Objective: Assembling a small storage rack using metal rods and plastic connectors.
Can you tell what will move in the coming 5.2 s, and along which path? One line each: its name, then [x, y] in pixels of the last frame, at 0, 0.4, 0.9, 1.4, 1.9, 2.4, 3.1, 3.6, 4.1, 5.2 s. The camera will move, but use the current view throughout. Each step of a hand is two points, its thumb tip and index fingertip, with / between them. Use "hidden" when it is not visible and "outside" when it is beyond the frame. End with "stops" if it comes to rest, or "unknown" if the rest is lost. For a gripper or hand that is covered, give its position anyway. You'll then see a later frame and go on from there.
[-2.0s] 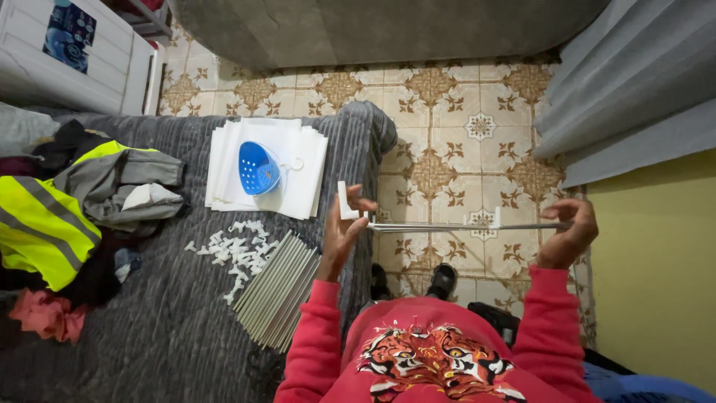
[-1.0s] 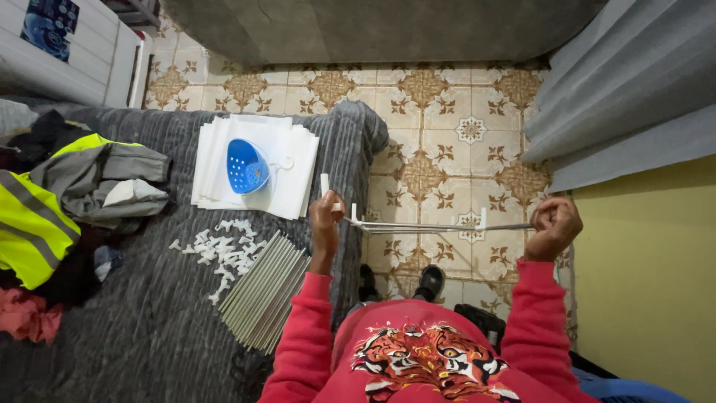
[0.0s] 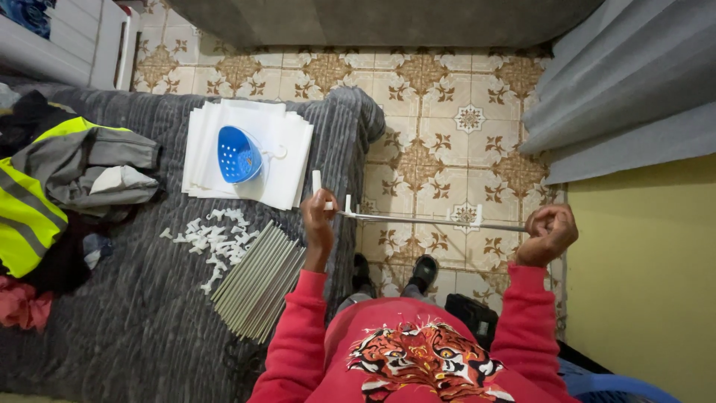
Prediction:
rack frame of metal rods and white connectors: [420, 219] [416, 221] [416, 219] [414, 231] [409, 220] [408, 219] [364, 193] [339, 182] [376, 169] [354, 165]
left hand: [318, 192]/[333, 210] [312, 193]/[329, 211] [311, 190]/[329, 209] [318, 180]/[336, 198] [325, 133]/[334, 149] [352, 145]/[321, 128] [401, 206]/[394, 199] [397, 230]/[399, 220] [396, 234]/[397, 228] [403, 239]/[406, 231]
right hand: [561, 216]/[541, 221] [554, 218]/[538, 224] [562, 217]/[540, 224] [546, 228]/[540, 227] [546, 228]/[520, 228] [520, 242]/[494, 248] [429, 261]/[429, 261] [388, 261]/[386, 262] [434, 221]/[423, 243] [399, 240]/[397, 252]

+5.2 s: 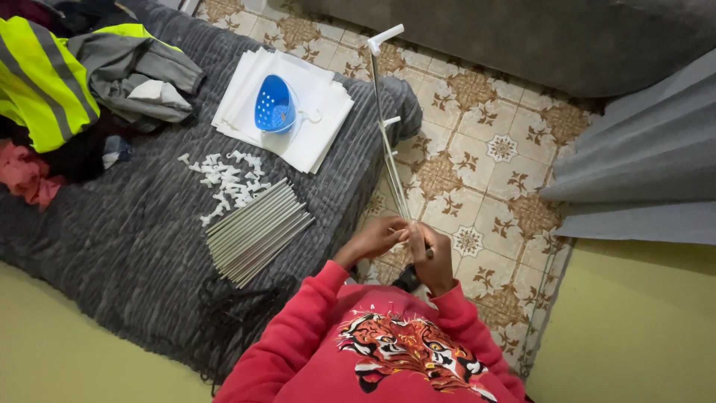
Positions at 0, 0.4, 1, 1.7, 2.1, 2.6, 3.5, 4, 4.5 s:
rack frame of metal rods and white connectors: [387, 146] [393, 140] [364, 141] [290, 172] [211, 172] [207, 167] [229, 119] [332, 122] [400, 137]
white plastic corner connector: hidden hidden hidden hidden hidden [213, 213] [220, 230] [275, 220] [335, 233]
left hand: [408, 232]/[412, 227] [411, 244]/[413, 240] [383, 243]/[387, 242] [310, 251]/[310, 246] [243, 240]/[249, 239] [213, 208]/[213, 212] [203, 235]/[217, 234] [268, 209]/[276, 213] [334, 222]/[337, 220]
right hand: [411, 226]/[404, 238] [406, 228]/[400, 237] [364, 236]/[365, 242] [260, 267]/[261, 258] [203, 243]/[212, 247] [199, 244]/[210, 246] [211, 209]/[217, 210] [299, 213]/[301, 211] [358, 225]/[359, 226]

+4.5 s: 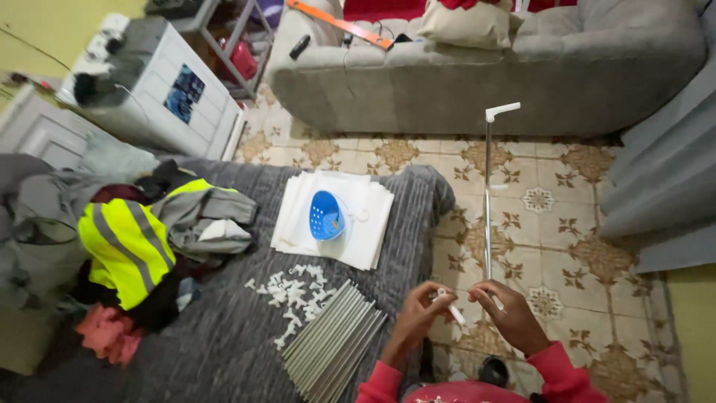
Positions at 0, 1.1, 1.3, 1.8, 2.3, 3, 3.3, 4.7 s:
rack frame of metal rods and white connectors: [488, 204] [519, 208] [521, 207] [493, 200] [495, 199] [497, 190] [498, 189] [507, 202]
white plastic corner connector: [452, 308] hidden hidden [507, 298] hidden hidden hidden [544, 298]
left hand: [449, 297]/[449, 295] [533, 317]/[531, 295] [537, 317]/[535, 296] [516, 297]/[516, 285] [497, 282]/[494, 277] [501, 286]/[503, 276] [511, 286]/[509, 276] [504, 283]/[506, 283]
right hand: [476, 293]/[474, 295] [507, 304]/[504, 288] [507, 306]/[507, 290] [514, 298]/[518, 283] [498, 308]/[488, 296] [493, 314]/[491, 289] [499, 317]/[497, 294] [552, 304]/[548, 287]

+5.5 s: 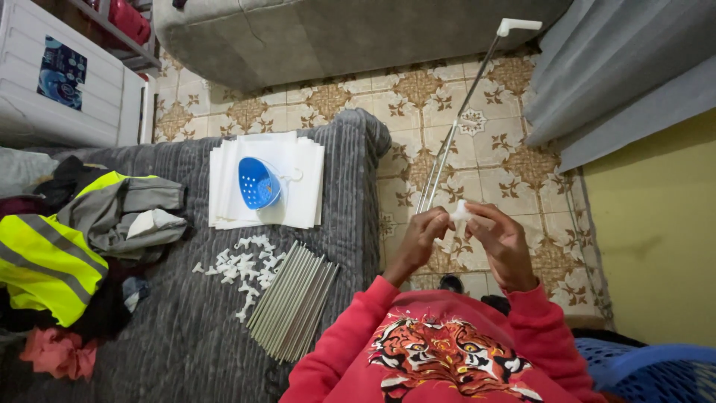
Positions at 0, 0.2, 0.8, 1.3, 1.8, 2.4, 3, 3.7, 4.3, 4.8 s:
white plastic corner connector: [460, 215] [459, 212] [459, 216] [458, 212] [457, 211] [456, 209] [447, 213] stops
left hand: [442, 215]/[449, 231] [449, 218]/[454, 233] [446, 214]/[450, 229] [445, 212]/[447, 228] [444, 213]/[453, 226] [442, 211]/[459, 226] [438, 214]/[458, 218] [443, 213]/[448, 230] [447, 215]/[451, 233] [445, 217]/[446, 229]
right hand: [471, 225]/[465, 207] [471, 224]/[465, 207] [475, 222]/[469, 211] [473, 216]/[468, 207] [470, 216]/[466, 208] [466, 220]/[465, 212] [452, 226]/[455, 218] [457, 229]/[454, 218] [460, 229]/[456, 222] [451, 232]/[447, 218]

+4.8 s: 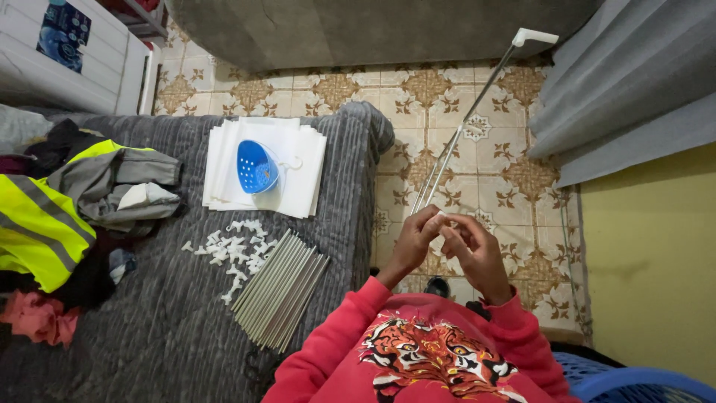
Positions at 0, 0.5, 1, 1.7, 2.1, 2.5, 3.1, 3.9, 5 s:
rack frame of metal rods and white connectors: [459, 134] [456, 132] [429, 143] [311, 226] [257, 267] [268, 270] [278, 267] [326, 211] [424, 195]
white plastic corner connector: [442, 215] [431, 208] [426, 215] [331, 294] [275, 304] [275, 328] [277, 317] [293, 287] [380, 250]
single metal rod: hidden hidden hidden hidden hidden [307, 335] [310, 335] [280, 311] [346, 238]
left hand: [441, 217]/[440, 230] [436, 214]/[440, 206] [423, 220]/[423, 200] [341, 271]/[350, 263] [302, 316]/[307, 316] [291, 321]/[302, 320] [301, 320]/[308, 322] [270, 316]/[278, 322] [360, 234]/[373, 231]
right hand: [446, 233]/[443, 219] [444, 229]/[436, 220] [431, 229]/[419, 213] [324, 304]/[318, 300] [273, 317]/[277, 316] [271, 337]/[271, 331] [273, 326]/[271, 321] [284, 295]/[287, 289] [371, 257]/[370, 236]

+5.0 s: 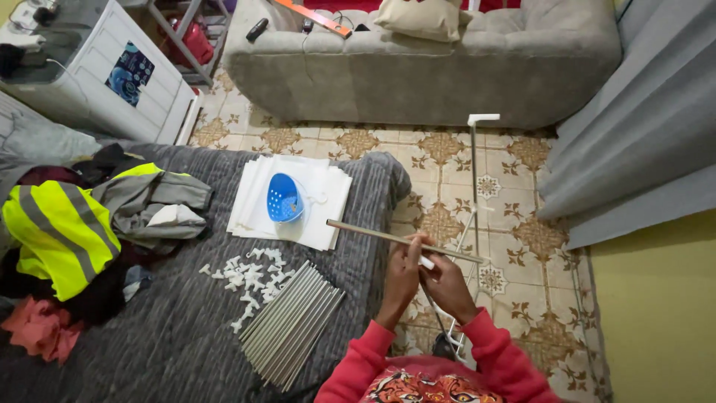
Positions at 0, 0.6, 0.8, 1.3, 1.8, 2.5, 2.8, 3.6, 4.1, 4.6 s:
rack frame of metal rods and white connectors: [472, 215] [486, 218] [483, 218] [477, 212] [506, 209] [494, 196] [496, 197] [486, 192] [496, 206] [508, 246]
white plastic corner connector: [426, 263] [447, 272] [453, 274] [465, 282] hidden hidden hidden [419, 253] [422, 265] [420, 271]
single metal rod: [405, 241] [427, 249] [430, 249] [440, 253] [438, 262] [431, 257] [441, 261] [515, 247] [530, 250] [533, 243]
left hand: [416, 240]/[426, 240] [436, 248]/[449, 253] [443, 251]/[453, 253] [455, 254]/[467, 257] [456, 256]/[463, 259] [447, 253]/[455, 253] [455, 262]/[460, 254] [432, 246]/[440, 245] [438, 266]/[440, 268] [437, 260]/[442, 254]
right hand: [418, 269]/[417, 250] [461, 267]/[437, 255] [478, 257]/[442, 250] [492, 257]/[449, 249] [478, 254]/[456, 255] [472, 248]/[450, 250] [482, 242]/[455, 242] [561, 244]/[536, 246] [558, 239]/[548, 249] [527, 238]/[517, 239]

